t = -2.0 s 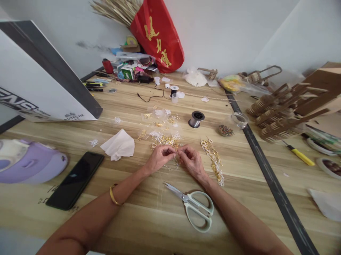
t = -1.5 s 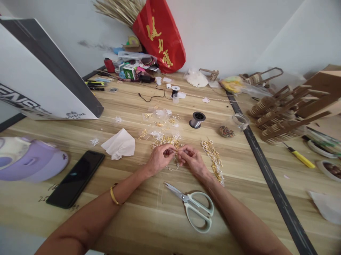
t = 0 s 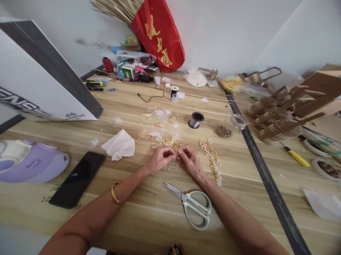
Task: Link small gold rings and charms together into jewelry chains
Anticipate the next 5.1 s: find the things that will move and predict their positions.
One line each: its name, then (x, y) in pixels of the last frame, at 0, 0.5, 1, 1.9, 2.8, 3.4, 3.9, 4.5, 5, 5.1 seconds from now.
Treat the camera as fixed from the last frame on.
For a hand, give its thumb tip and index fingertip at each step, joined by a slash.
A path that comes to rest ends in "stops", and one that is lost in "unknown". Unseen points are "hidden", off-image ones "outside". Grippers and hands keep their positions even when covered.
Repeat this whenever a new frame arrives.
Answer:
right hand: (179, 152)/(179, 155) (181, 155)/(179, 146) (177, 159)/(172, 155) (180, 154)/(179, 156) (180, 152)/(180, 155) (180, 152)/(180, 154) (178, 154)/(178, 156) (178, 153)/(177, 154) stops

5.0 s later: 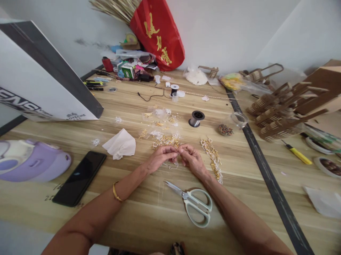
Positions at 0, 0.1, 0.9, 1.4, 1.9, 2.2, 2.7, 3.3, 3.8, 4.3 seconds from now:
left hand: (179, 155)/(180, 155) (179, 156)/(180, 154) (180, 154)/(178, 155) (176, 149)/(174, 151) (175, 149)/(173, 152) (174, 148)/(173, 152) (174, 147)/(174, 150) (175, 150)/(174, 150) stops
right hand: (180, 150)/(178, 152) (180, 150)/(178, 152) (179, 151)/(178, 152) (177, 153)/(177, 156) (179, 153)/(178, 157) (178, 155)/(178, 158) (178, 154)/(178, 155) (178, 154)/(177, 156) stops

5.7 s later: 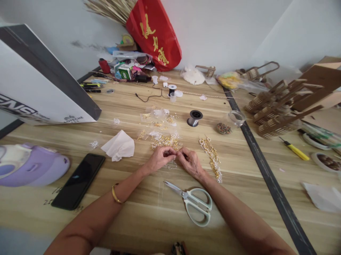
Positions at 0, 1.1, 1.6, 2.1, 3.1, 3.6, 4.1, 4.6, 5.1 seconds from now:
white-handled scissors: (190, 198) (190, 198) (190, 198) (190, 198) (203, 202) (200, 191) (189, 179) stops
left hand: (176, 157)/(177, 157) (179, 159)/(177, 159) (178, 161)/(176, 161) (176, 157)/(173, 158) (174, 153)/(173, 153) (175, 154)/(175, 154) (179, 158)/(178, 157) (180, 162)/(181, 162) (181, 163)/(181, 164)
right hand: (178, 154)/(179, 160) (180, 151)/(181, 158) (179, 151)/(181, 158) (200, 176)/(196, 167) (206, 226)/(195, 193) (193, 204)/(193, 175) (184, 188)/(185, 168) (189, 185)/(186, 171) (190, 187)/(186, 172)

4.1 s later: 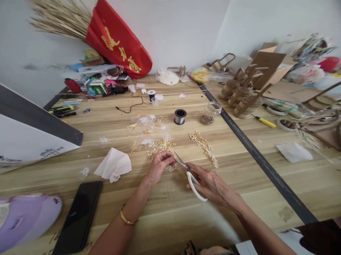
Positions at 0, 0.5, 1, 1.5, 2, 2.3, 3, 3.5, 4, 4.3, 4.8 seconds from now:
white-handled scissors: (191, 175) (191, 174) (191, 175) (192, 175) (192, 175) (193, 177) (194, 186) stops
thin gold beaded chain: (172, 166) (171, 168) (173, 168) (172, 168) (173, 169) (173, 168) (171, 167) (170, 169) (167, 164) (164, 161) (174, 154)
left hand: (176, 159)/(176, 158) (179, 162)/(180, 162) (180, 163)/(180, 164) (180, 164)/(181, 164) (181, 165)/(182, 165) (182, 165)/(181, 167) (171, 154)/(170, 152) (171, 155)/(171, 153) (163, 152)/(163, 149) (161, 150)/(161, 148) (164, 154)/(165, 152)
right hand: (189, 185)/(185, 167) (193, 181)/(186, 169) (193, 182)/(186, 170) (194, 182)/(187, 168) (195, 182)/(188, 170) (195, 183)/(188, 171) (198, 193)/(190, 184) (188, 177)/(186, 174) (170, 167)/(170, 169) (176, 155)/(175, 156) (186, 146)/(183, 147)

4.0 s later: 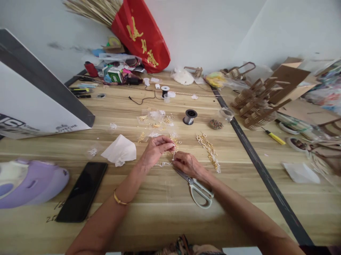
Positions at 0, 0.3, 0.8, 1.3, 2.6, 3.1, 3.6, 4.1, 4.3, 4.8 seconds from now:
thin gold beaded chain: (173, 158) (171, 154) (181, 151) (180, 145) (175, 143) (175, 143) (175, 143) (175, 142) (176, 142) (181, 144)
left hand: (173, 145)/(172, 143) (170, 143)/(170, 142) (171, 148)/(172, 147) (168, 147)/(169, 145) (159, 142)/(158, 140) (160, 142)/(158, 140) (158, 142)/(158, 140) (157, 140)/(156, 140) (158, 142)/(157, 140) (162, 147)/(164, 147)
right hand: (174, 162)/(174, 164) (183, 151)/(181, 153) (194, 144)/(190, 145) (192, 147)/(190, 143) (192, 147)/(189, 144) (193, 146)/(190, 145) (193, 145)/(191, 145) (193, 145)/(189, 142) (195, 143)/(190, 140) (205, 138)/(195, 134)

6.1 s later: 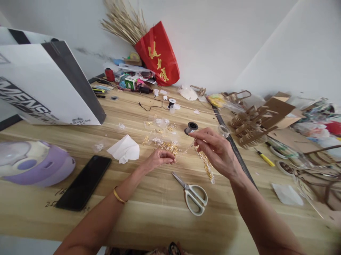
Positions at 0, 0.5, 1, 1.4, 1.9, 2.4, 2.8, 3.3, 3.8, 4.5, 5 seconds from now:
thin gold beaded chain: (183, 151) (185, 151) (180, 164) (183, 163) (179, 163) (179, 165) stops
left hand: (175, 161)/(175, 160) (178, 166)/(178, 166) (175, 162)/(180, 165) (171, 171)/(175, 174) (167, 168)/(168, 165) (164, 165)/(167, 165) (173, 180)/(173, 178) (170, 176)/(169, 178) (162, 172)/(163, 173) (161, 172)/(160, 174) (162, 172)/(161, 176)
right hand: (200, 142)/(188, 135) (203, 144)/(193, 142) (199, 150)/(192, 152) (201, 153)/(198, 154) (197, 158)/(195, 158) (193, 161)/(193, 161) (191, 161)/(190, 162) (191, 162)/(190, 162) (191, 164)/(190, 162) (192, 163)/(190, 160) (193, 162)/(190, 160)

